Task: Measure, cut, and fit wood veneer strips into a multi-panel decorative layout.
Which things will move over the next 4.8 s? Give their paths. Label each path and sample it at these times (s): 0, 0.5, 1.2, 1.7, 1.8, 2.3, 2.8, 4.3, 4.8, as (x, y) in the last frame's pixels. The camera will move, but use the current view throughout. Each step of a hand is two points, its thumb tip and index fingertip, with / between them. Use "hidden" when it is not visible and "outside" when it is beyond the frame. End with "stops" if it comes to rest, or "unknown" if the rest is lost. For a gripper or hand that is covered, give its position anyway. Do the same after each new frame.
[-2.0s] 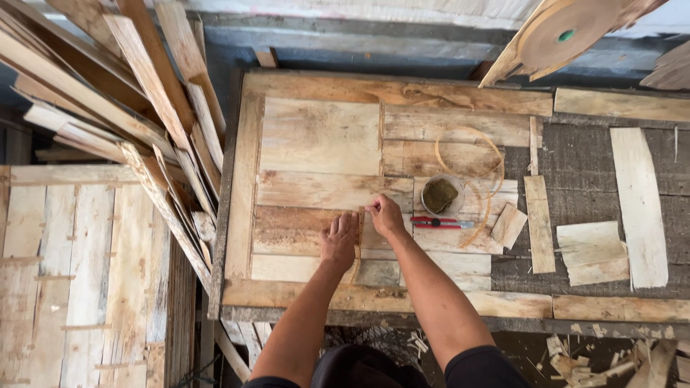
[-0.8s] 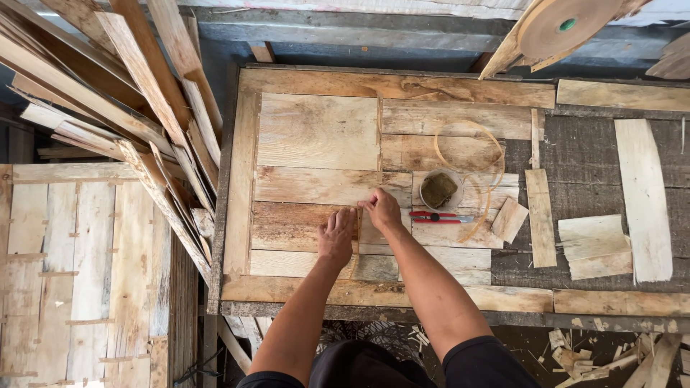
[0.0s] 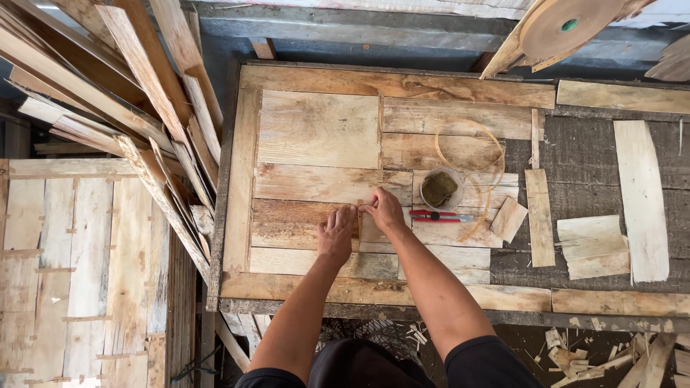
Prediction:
left hand: (343, 238)/(351, 206) (343, 238)/(352, 206) (344, 237)/(353, 205) (343, 236)/(352, 208) (342, 237)/(352, 209) (351, 232)/(351, 209) (350, 241)/(353, 214) (345, 250)/(344, 241) (346, 252)/(344, 245)
right hand: (360, 209)/(376, 203) (358, 209)/(376, 203) (360, 214)/(374, 200) (357, 215)/(375, 200) (357, 214)/(375, 199) (356, 214)/(375, 198) (357, 213)/(375, 197) (346, 214)/(352, 198) (346, 214)/(354, 196)

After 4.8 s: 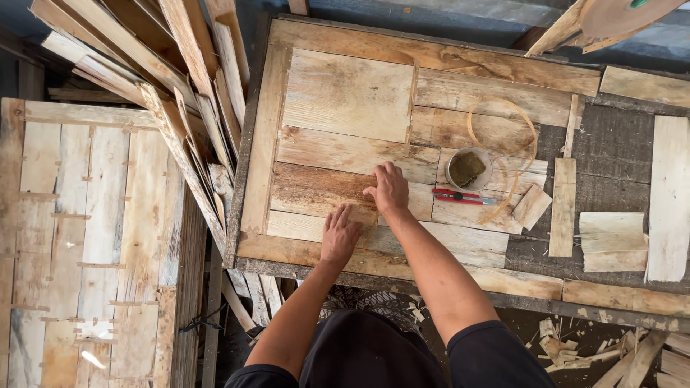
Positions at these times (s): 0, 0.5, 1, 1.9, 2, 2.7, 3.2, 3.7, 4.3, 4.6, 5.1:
left hand: (361, 231)/(359, 225) (359, 232)/(358, 227) (358, 223)/(353, 214) (360, 223)/(360, 201) (360, 223)/(359, 201) (360, 223)/(359, 201) (359, 225)/(366, 197) (362, 228)/(357, 225) (370, 241)/(366, 240) stops
right hand: (364, 193)/(375, 175) (363, 192)/(377, 176) (391, 181)/(395, 172) (383, 198)/(393, 199) (384, 192)/(392, 196) (371, 191)/(391, 196) stops

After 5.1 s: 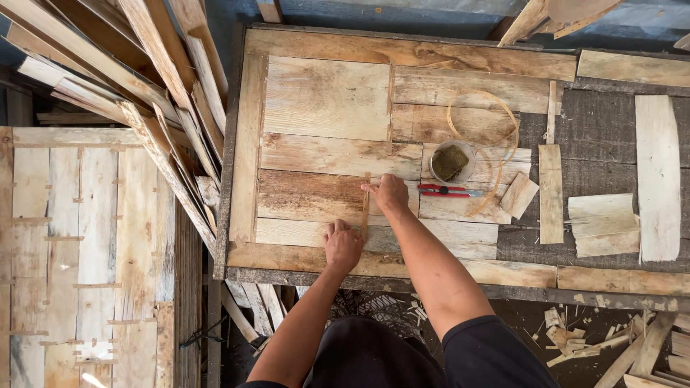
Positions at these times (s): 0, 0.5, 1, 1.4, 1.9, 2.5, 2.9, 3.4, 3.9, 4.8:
right hand: (359, 188)/(381, 191) (361, 187)/(380, 192) (362, 195)/(381, 191) (362, 202)/(381, 190) (360, 210)/(377, 186) (363, 214)/(376, 183) (366, 209)/(376, 192) (370, 215)/(379, 212) (364, 212)/(378, 216) (360, 230)/(379, 214)

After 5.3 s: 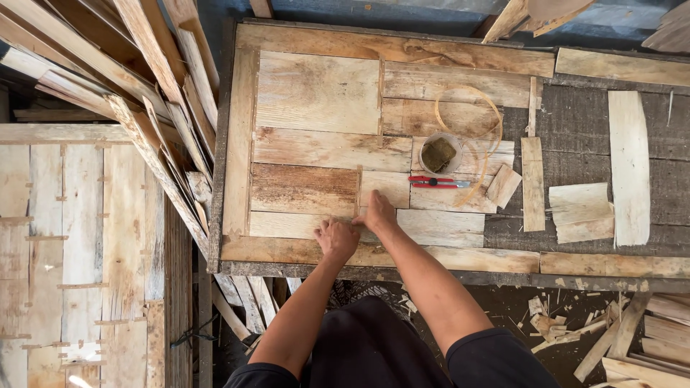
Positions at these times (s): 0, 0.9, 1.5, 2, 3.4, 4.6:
plastic cup with sponge: (440, 154) (440, 154) (440, 154) (429, 158) (395, 173) (395, 173)
left hand: (355, 235)/(346, 233) (337, 222)/(339, 220) (340, 220)/(325, 198) (346, 234)/(342, 214) (346, 234)/(342, 214) (343, 236)/(351, 207)
right hand: (351, 221)/(374, 197) (356, 224)/(370, 204) (393, 193)/(405, 187) (422, 179)/(428, 173) (358, 231)/(360, 208) (360, 202)/(364, 198)

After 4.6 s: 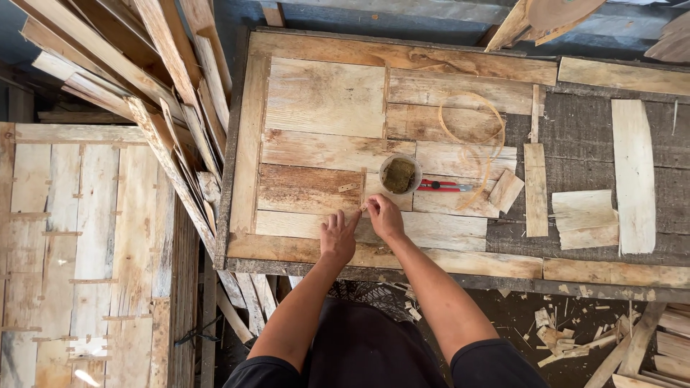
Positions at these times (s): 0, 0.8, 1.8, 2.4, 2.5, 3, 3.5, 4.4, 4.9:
right hand: (365, 204)/(369, 199) (373, 218)/(373, 195) (369, 227)/(364, 208) (364, 228)/(364, 205) (365, 221)/(367, 199) (372, 210)/(375, 197) (378, 195)/(399, 179) (365, 220)/(373, 197) (372, 217)/(380, 195)

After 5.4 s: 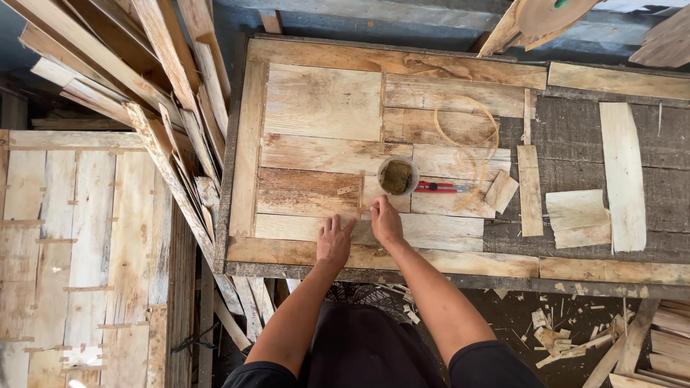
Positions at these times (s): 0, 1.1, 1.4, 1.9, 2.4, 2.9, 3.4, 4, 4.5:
left hand: (348, 238)/(352, 217) (349, 241)/(359, 214) (335, 242)/(359, 223) (335, 246)/(359, 226) (335, 243)/(358, 225) (341, 242)/(357, 228) (344, 241)/(356, 232) (343, 243)/(353, 235) (339, 229)/(343, 223)
right hand: (371, 208)/(375, 205) (367, 211)/(376, 206) (366, 213)/(375, 207) (357, 219)/(376, 207) (356, 208)/(375, 207) (356, 220)/(375, 203) (354, 225)/(373, 203) (357, 217)/(374, 205) (388, 213)/(386, 212)

